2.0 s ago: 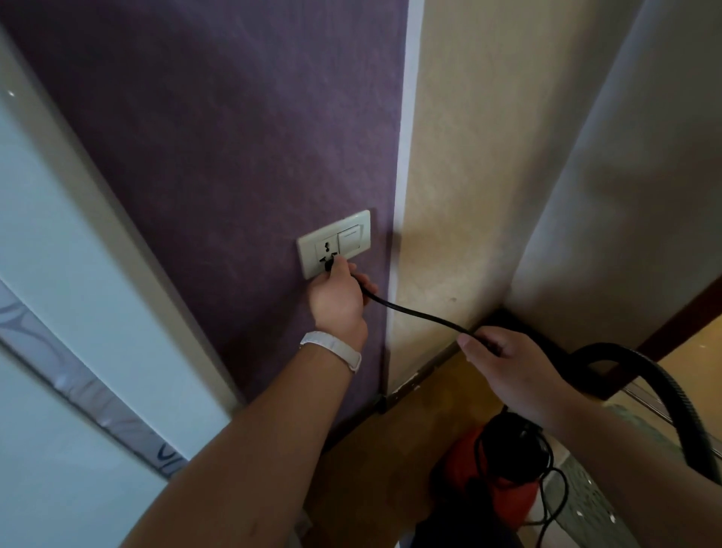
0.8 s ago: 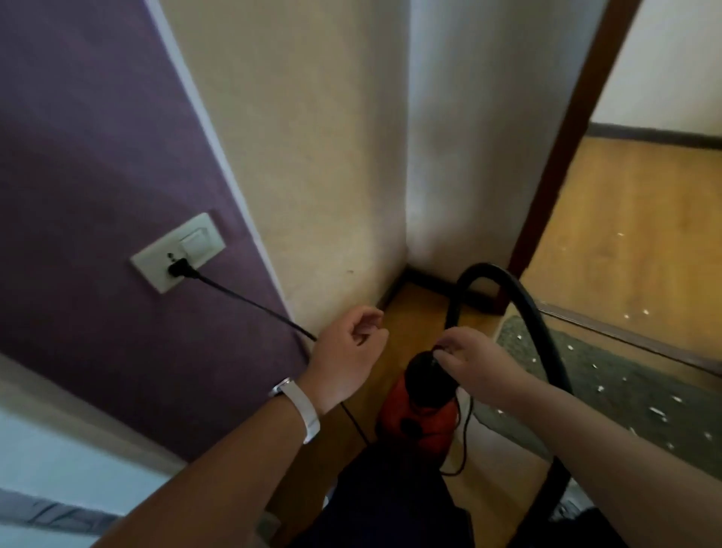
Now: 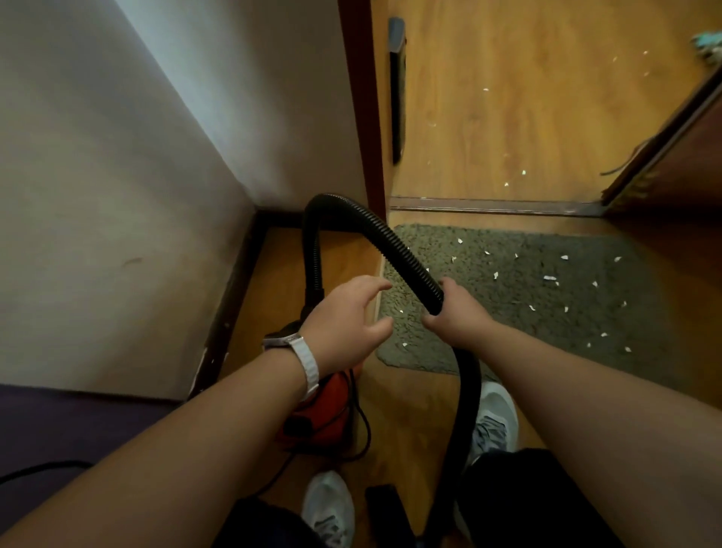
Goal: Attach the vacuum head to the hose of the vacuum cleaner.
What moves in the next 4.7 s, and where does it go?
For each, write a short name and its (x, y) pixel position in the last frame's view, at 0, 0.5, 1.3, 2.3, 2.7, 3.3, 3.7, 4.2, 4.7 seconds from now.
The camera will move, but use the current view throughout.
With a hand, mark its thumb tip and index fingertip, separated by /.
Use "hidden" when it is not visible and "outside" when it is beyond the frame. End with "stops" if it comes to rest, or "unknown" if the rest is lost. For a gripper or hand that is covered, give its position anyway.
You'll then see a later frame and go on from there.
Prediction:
black ribbed vacuum hose: (420, 282) (404, 298) (494, 295) (575, 301) (571, 299) (581, 311) (606, 394) (548, 359) (598, 430)
black vacuum floor head: (389, 520) (389, 520) (517, 482) (570, 440) outside (558, 368) (566, 283) (621, 203) (542, 196)
left hand: (393, 314)/(395, 277) (383, 311)/(400, 280) (453, 330)/(404, 309) (576, 340)/(543, 343) (580, 339)/(542, 337) (612, 342)/(562, 338) (628, 427)/(589, 396) (553, 373)/(512, 339) (612, 459)/(544, 433)
right hand: (421, 317)/(437, 289) (391, 322)/(388, 298) (569, 354)/(581, 337) (641, 326)/(663, 309) (611, 312)/(610, 273) (642, 275)/(633, 298) (612, 285)/(596, 301) (664, 301)/(679, 287) (662, 303)/(666, 295)

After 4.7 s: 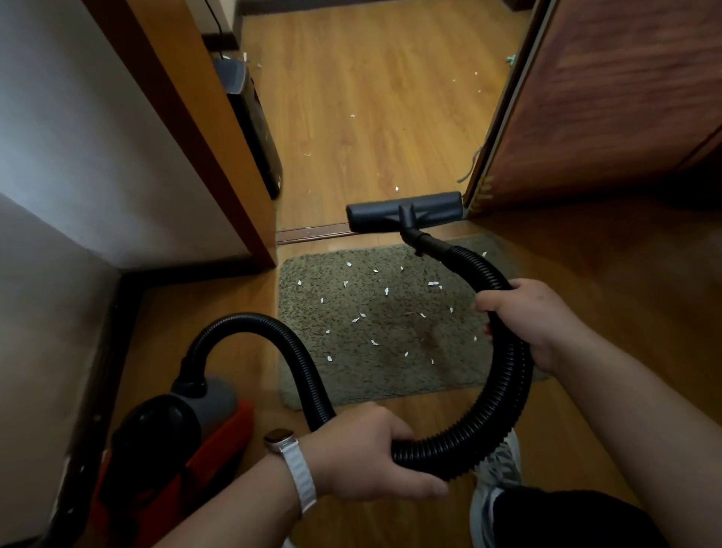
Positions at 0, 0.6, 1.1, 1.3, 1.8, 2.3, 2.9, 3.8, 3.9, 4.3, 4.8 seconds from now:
black ribbed vacuum hose: (434, 455) (454, 473) (404, 523) (400, 527) outside (412, 547) (414, 502) (390, 534) (386, 542) outside outside
black vacuum floor head: (405, 212) (326, 237) (258, 268) (218, 284) (219, 314) (303, 267) (285, 283) (273, 294) (267, 299) (165, 318) (78, 399)
left hand: (443, 486)/(393, 472) (468, 490)/(430, 482) (300, 304)/(313, 324) (264, 296)/(283, 313) (276, 311)/(273, 323) (294, 320)/(273, 303) (309, 322)/(285, 297) (286, 341)/(253, 314) (272, 342)/(238, 316) (120, 443)/(109, 421) (117, 534)/(100, 468)
right hand: (474, 312)/(482, 301) (448, 306)/(450, 293) (434, 337)/(421, 309) (422, 350)/(412, 326) (390, 382)/(400, 368) (438, 359)/(437, 350) (421, 364)/(431, 341) (397, 362)/(408, 356) (388, 361)/(396, 356) (307, 368)/(317, 364) (215, 420)/(226, 413)

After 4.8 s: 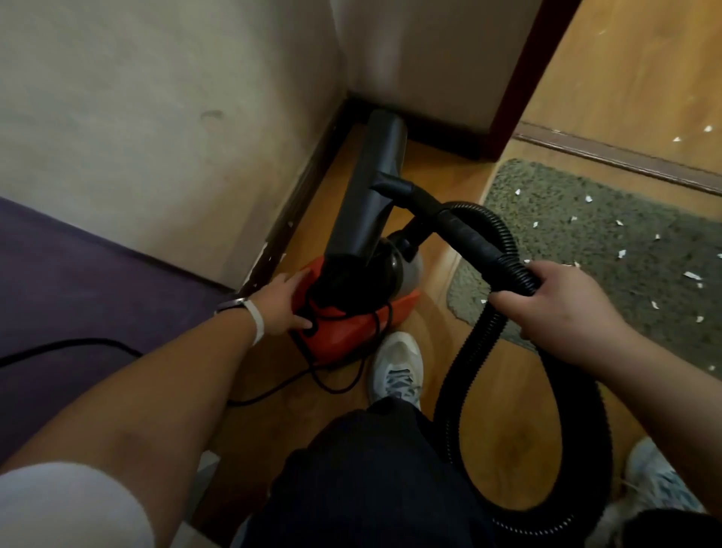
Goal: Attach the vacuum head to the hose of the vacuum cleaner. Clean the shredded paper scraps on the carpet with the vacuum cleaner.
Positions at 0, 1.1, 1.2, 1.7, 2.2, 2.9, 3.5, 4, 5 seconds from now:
black ribbed vacuum hose: (496, 522) (553, 531) (584, 546) outside outside (623, 378) (561, 458) (701, 433) (551, 345)
black vacuum floor head: (367, 198) (534, 138) (599, 126) outside outside (632, 261) (654, 235) outside (536, 262)
left hand: (309, 329)/(305, 268) (423, 311)/(426, 295) (494, 341)/(499, 324) outside/(674, 523) outside (646, 405)/(597, 364) (613, 410)/(594, 332) (686, 467)/(710, 451) (583, 365)/(540, 333)
right hand: (493, 297)/(504, 295) (657, 299)/(663, 301) (715, 304)/(720, 309) outside outside outside outside outside (631, 308)/(641, 306)

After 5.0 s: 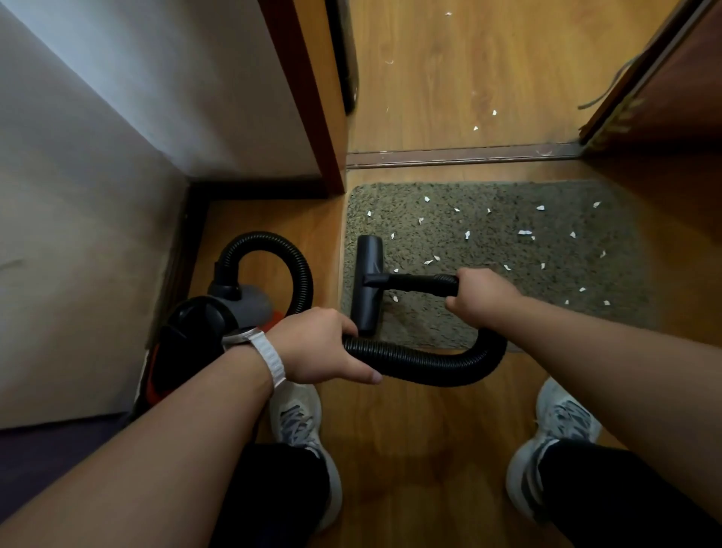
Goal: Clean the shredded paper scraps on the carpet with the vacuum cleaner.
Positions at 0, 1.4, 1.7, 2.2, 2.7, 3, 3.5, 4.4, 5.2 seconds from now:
black ribbed vacuum hose: (384, 358) (402, 357) (391, 367) (395, 353) (381, 357) (406, 357) (428, 356) (417, 362) (417, 337)
black vacuum floor head: (367, 284) (393, 296) (361, 296) (388, 272) (365, 280) (391, 285) (406, 274) (403, 282) (410, 280)
left hand: (383, 376)/(352, 360) (405, 378)/(377, 359) (391, 385)/(364, 366) (403, 373)/(373, 357) (392, 378)/(364, 364) (412, 376)/(384, 359) (441, 376)/(415, 354) (425, 380)/(396, 366) (424, 340)/(387, 327)
right hand: (448, 294)/(458, 288) (470, 298)/(472, 292) (441, 297)/(446, 292) (457, 283)/(470, 282) (436, 282)/(442, 275) (469, 292)/(478, 285) (493, 287)/(498, 283) (506, 287)/(504, 268) (510, 284)/(514, 275)

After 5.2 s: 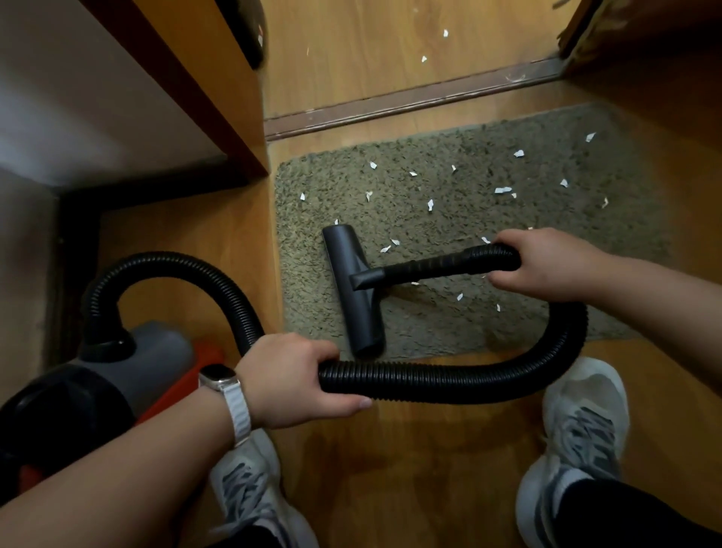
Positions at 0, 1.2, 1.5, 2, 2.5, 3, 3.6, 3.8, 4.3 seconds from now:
black ribbed vacuum hose: (367, 380) (297, 337) (316, 328) (313, 328) (307, 340) (313, 334) (332, 328) (350, 319) (348, 324)
black vacuum floor head: (354, 288) (291, 204) (330, 201) (334, 209) (277, 187) (319, 197) (345, 206) (377, 189) (345, 199)
left hand: (367, 401)/(319, 375) (293, 353)/(254, 346) (314, 344)/(271, 332) (313, 346)/(272, 333) (309, 357)/(269, 345) (314, 350)/(277, 334) (336, 344)/(294, 329) (359, 335)/(309, 322) (360, 340)/(316, 323)
right hand: (489, 275)/(494, 261) (396, 196)/(408, 186) (442, 202)/(454, 192) (453, 207)/(465, 196) (382, 188)/(393, 179) (432, 202)/(445, 191) (464, 208)/(475, 197) (498, 197)/(508, 186) (464, 206)/(473, 197)

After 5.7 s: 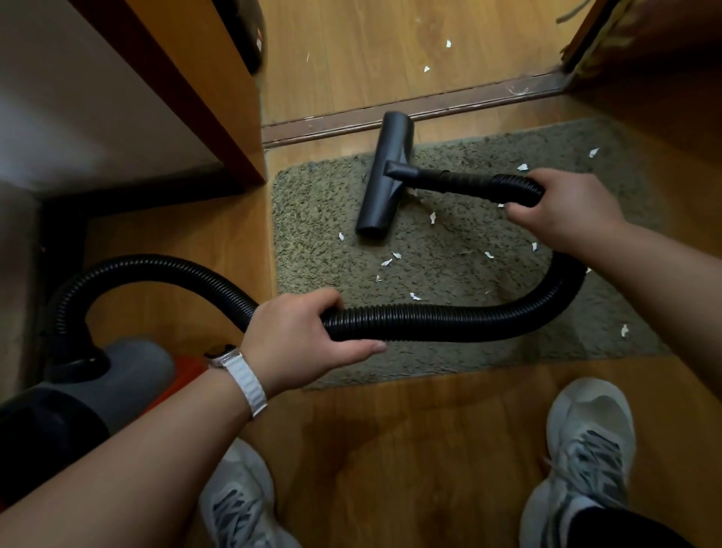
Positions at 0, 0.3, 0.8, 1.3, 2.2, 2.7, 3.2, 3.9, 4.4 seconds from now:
black ribbed vacuum hose: (367, 322) (358, 327) (367, 334) (381, 345) (388, 366) (389, 360) (390, 355) (384, 356) (377, 342)
black vacuum floor head: (385, 174) (355, 192) (393, 193) (406, 195) (370, 260) (381, 259) (390, 264) (376, 250) (388, 172)
left hand: (383, 343)/(331, 325) (377, 347)/(328, 331) (382, 355)/(340, 335) (395, 364)/(358, 338) (398, 384)/(360, 356) (402, 379)/(364, 348) (401, 377)/(365, 348) (395, 374)/(357, 345) (392, 363)/(353, 337)
right hand: (507, 202)/(519, 191) (471, 211)/(483, 202) (529, 212)/(538, 196) (532, 231)/(545, 221) (501, 266)/(506, 240) (516, 259)/(518, 234) (523, 238)/(528, 222) (510, 238)/(513, 219) (500, 192)/(515, 184)

